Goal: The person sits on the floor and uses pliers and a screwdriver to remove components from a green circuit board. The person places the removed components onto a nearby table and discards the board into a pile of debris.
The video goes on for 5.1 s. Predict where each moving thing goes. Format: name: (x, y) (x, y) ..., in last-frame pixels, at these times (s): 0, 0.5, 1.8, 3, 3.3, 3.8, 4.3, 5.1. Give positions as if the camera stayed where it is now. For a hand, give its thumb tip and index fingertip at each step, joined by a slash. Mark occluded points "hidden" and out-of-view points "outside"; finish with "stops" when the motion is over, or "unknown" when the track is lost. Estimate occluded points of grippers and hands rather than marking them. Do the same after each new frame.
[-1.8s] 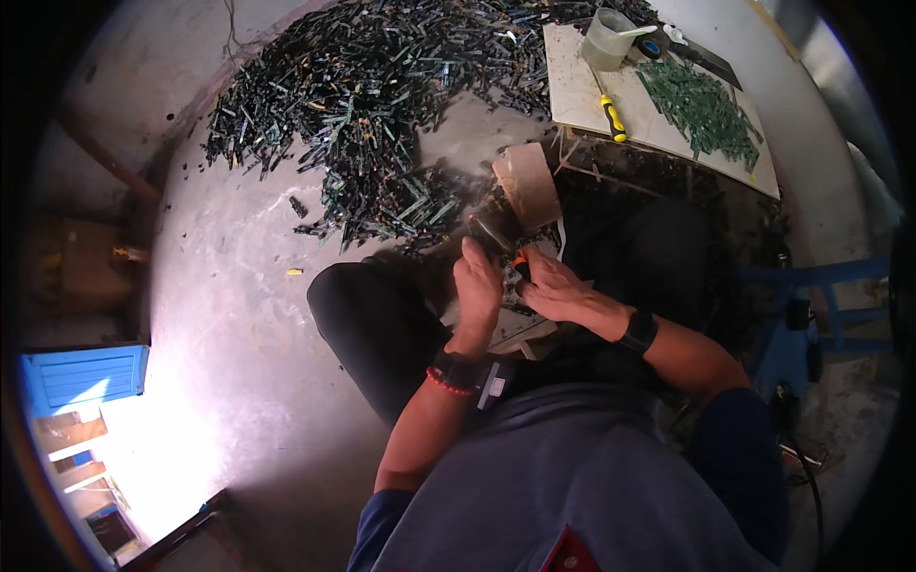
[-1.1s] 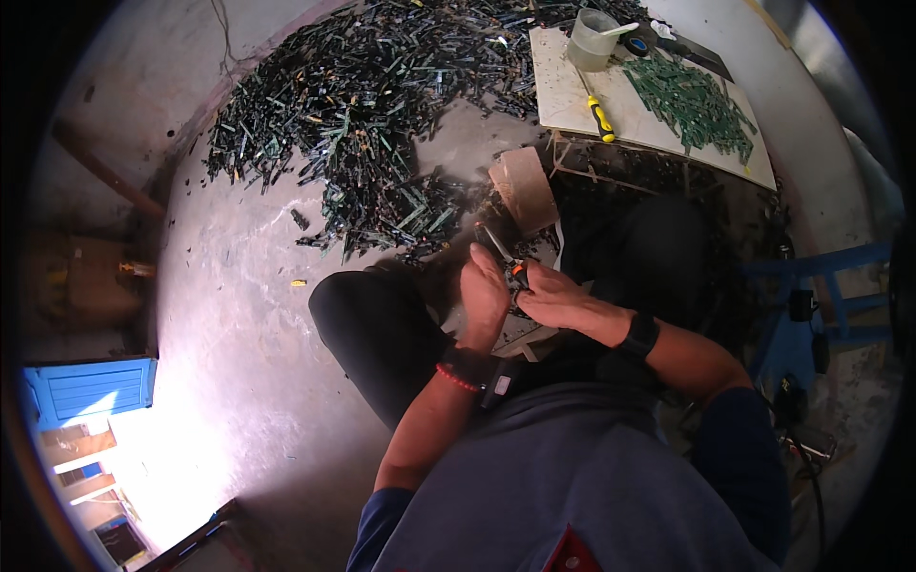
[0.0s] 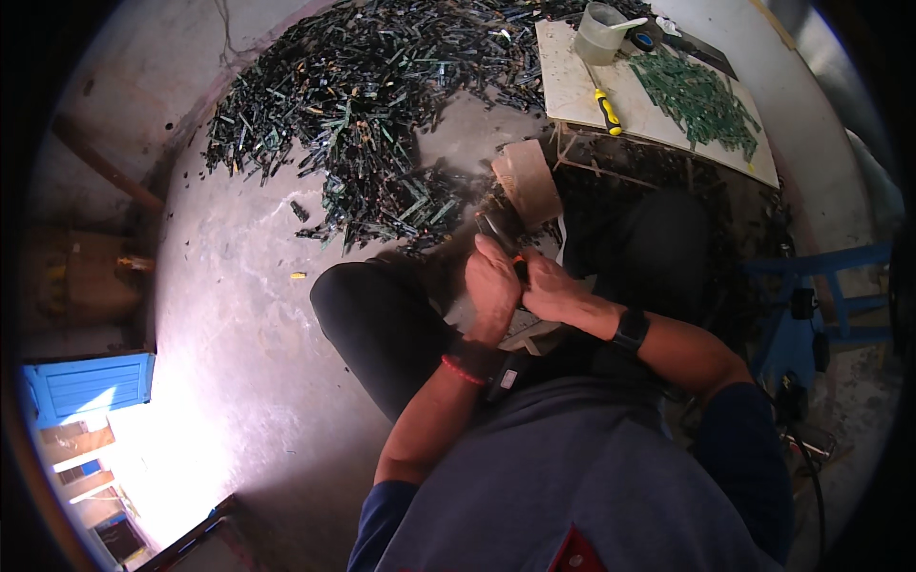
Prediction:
orange and black needle-nose pliers: (518, 259) (523, 231) (520, 265) (546, 242) (539, 251) (536, 254) (530, 256) (526, 238)
right hand: (514, 278)/(522, 265) (544, 233)/(540, 222) (524, 290)/(532, 294) (554, 259)/(554, 240) (545, 277)/(546, 258) (540, 280)/(546, 264) (531, 289)/(536, 287) (542, 253)/(537, 234)

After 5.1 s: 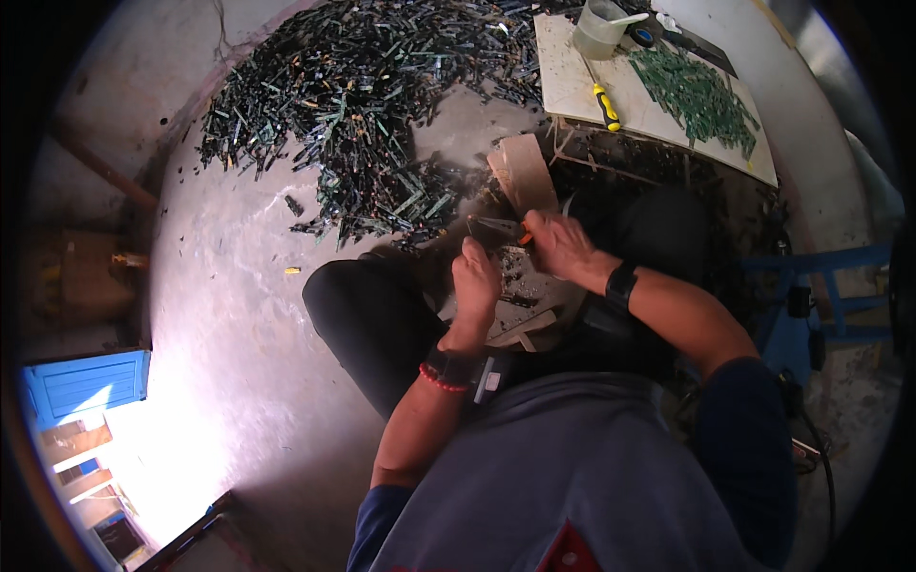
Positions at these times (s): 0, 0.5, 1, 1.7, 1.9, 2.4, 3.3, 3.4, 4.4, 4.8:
orange and black needle-nose pliers: (525, 233) (541, 274) (573, 226) (637, 115) (632, 109) stops
yellow and black screwdriver: (601, 97) (601, 97) (601, 97) (601, 97) (601, 97) (602, 95) (572, 222) stops
narrow dark green circuit board: (474, 233) (486, 231) (484, 221) (489, 222) (487, 224) (487, 218) (502, 222) (505, 219) (506, 223) (515, 220)
left hand: (476, 240)/(485, 265) (470, 225)/(487, 260) (475, 217)/(484, 254) (478, 219)/(490, 258) (477, 224)/(488, 259) (472, 217)/(489, 254) (487, 212)/(507, 252) (488, 213)/(508, 252) (491, 215)/(511, 254) (503, 219)/(518, 250)
right hand: (540, 248)/(535, 230) (550, 302)/(540, 298) (570, 249)/(564, 245) (630, 123)/(645, 116) (626, 115)/(641, 112) (601, 114)/(611, 103) (586, 228)/(585, 210) (585, 227)/(584, 210) (583, 231)/(577, 215) (581, 226)/(575, 214)

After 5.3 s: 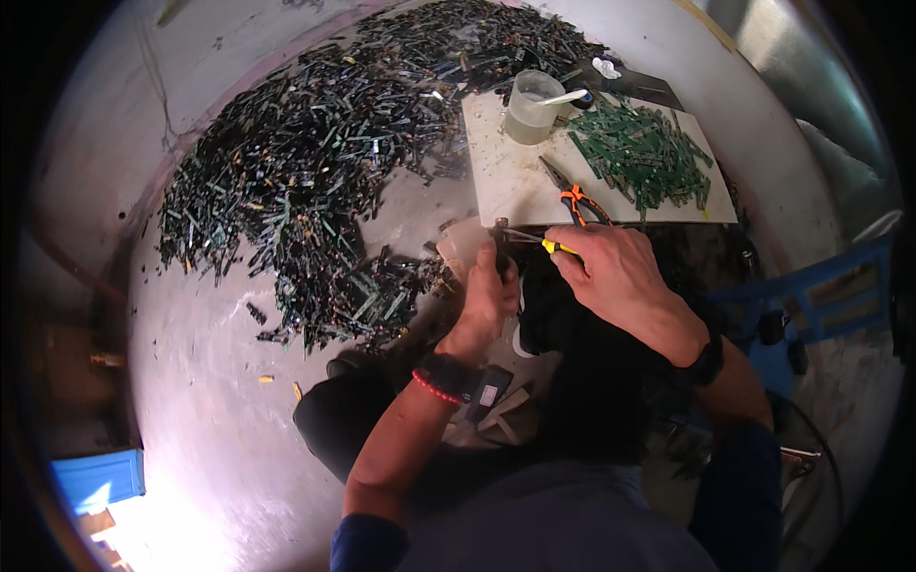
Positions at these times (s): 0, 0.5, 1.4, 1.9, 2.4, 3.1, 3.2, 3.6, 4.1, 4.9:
yellow and black screwdriver: (552, 246) (550, 212) (538, 181) (550, 201) (542, 195) (528, 174) (525, 175) (537, 177) (557, 196) (554, 186)
narrow dark green circuit board: (501, 247) (507, 233) (506, 231) (503, 230) (503, 229) (497, 224) (494, 225) (498, 231) stops
left hand: (483, 241)/(504, 280) (491, 227)/(507, 263) (489, 225)/(503, 260) (486, 224)/(504, 262) (485, 225)/(502, 261) (482, 220)/(496, 256) (482, 220)/(494, 255) (483, 221)/(497, 261) stops
right hand: (565, 255)/(570, 250) (563, 213)/(569, 212) (548, 171)/(550, 170) (566, 198)/(563, 196) (557, 193)/(558, 193) (542, 166)/(537, 161) (538, 165)/(535, 161) (547, 167)/(556, 170) (567, 191)/(567, 190) (569, 203)/(563, 182)

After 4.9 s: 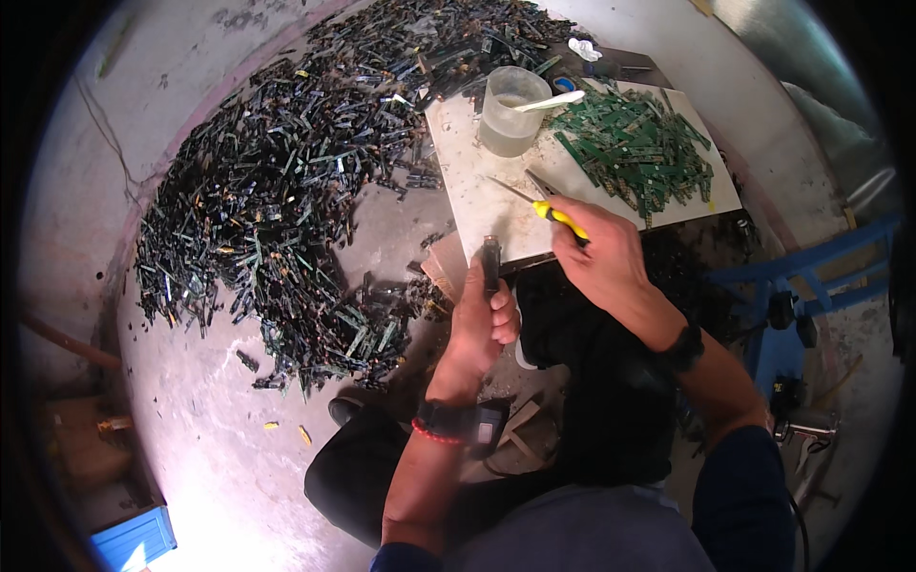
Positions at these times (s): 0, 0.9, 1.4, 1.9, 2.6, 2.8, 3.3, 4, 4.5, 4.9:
orange and black needle-nose pliers: (545, 190) (545, 190) (545, 190) (545, 190) (545, 190) (545, 190) (570, 220) (530, 493) (509, 491) (514, 486)
yellow and black screwdriver: (545, 210) (535, 306) (519, 313) (526, 312) (555, 187) (577, 172) stops
narrow dark green circuit board: (491, 263) (489, 263) (489, 264) (491, 263) (456, 285) (443, 306) (441, 377) (456, 411) (457, 412) (461, 401)
left hand: (469, 261)/(491, 303) (468, 259)/(496, 298) (472, 263)/(497, 288) (470, 260)/(497, 298) (444, 284)/(463, 328) (429, 305)/(452, 346) (429, 373)/(454, 413) (439, 403)/(468, 439) (441, 407)/(481, 424) (440, 400)/(470, 429)
right hand: (565, 230)/(556, 206) (550, 338)/(547, 301) (523, 340)/(523, 294) (534, 339)/(531, 294) (567, 200)/(571, 183) (587, 185)/(592, 169) (566, 231)/(581, 205) (544, 487)/(518, 481) (522, 483)/(494, 475) (534, 477)/(487, 465)

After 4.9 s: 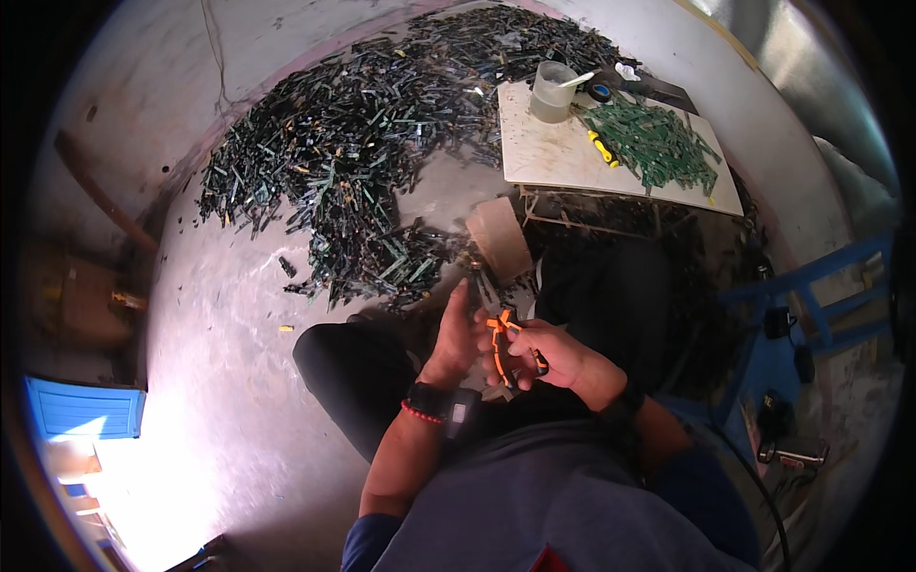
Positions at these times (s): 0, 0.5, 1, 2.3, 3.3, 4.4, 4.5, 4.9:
orange and black needle-nose pliers: (501, 322) (501, 321) (519, 316) (499, 331) (499, 319) (506, 322) (508, 323) (510, 313)
left hand: (458, 280)/(474, 317) (462, 278)/(479, 310) (471, 286)/(478, 320) (454, 287)/(477, 306) (468, 286)/(498, 299) (463, 287)/(471, 322) stops
right hand: (519, 348)/(481, 335) (513, 342)/(487, 344) (530, 329)/(509, 343) (505, 337)/(480, 356) (508, 319)/(482, 333) (514, 319)/(501, 345) stops

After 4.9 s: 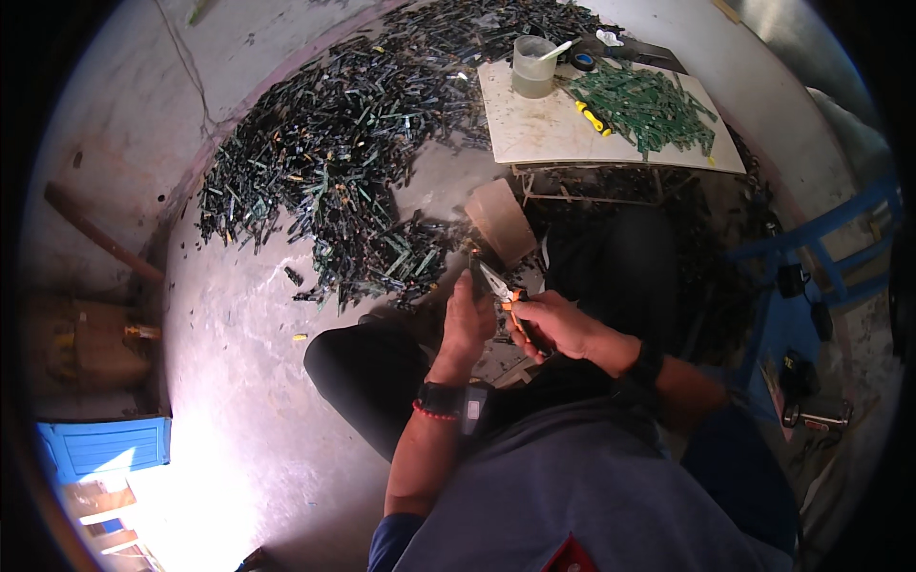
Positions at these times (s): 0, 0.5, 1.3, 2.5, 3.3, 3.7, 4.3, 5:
orange and black needle-nose pliers: (512, 299) (523, 290) (502, 309) (501, 301) (512, 302) (518, 291) (518, 230) (512, 234)
narrow dark green circuit board: (475, 276) (477, 277) (463, 284) (476, 276) (484, 279) (480, 279) (503, 288) (492, 295)
left hand: (461, 272)/(473, 309) (461, 273)/(470, 310) (450, 273)/(467, 306) (462, 272)/(496, 300) (470, 277)/(485, 308) (468, 277)/(478, 311) (489, 280)/(502, 319) (479, 280)/(500, 306)
right hand: (514, 306)/(515, 331) (521, 302)/(535, 304) (513, 306)/(496, 340) (506, 296)/(497, 328) (515, 304)/(513, 329) (522, 300)/(530, 313) (507, 254)/(506, 253) (502, 254)/(502, 254)

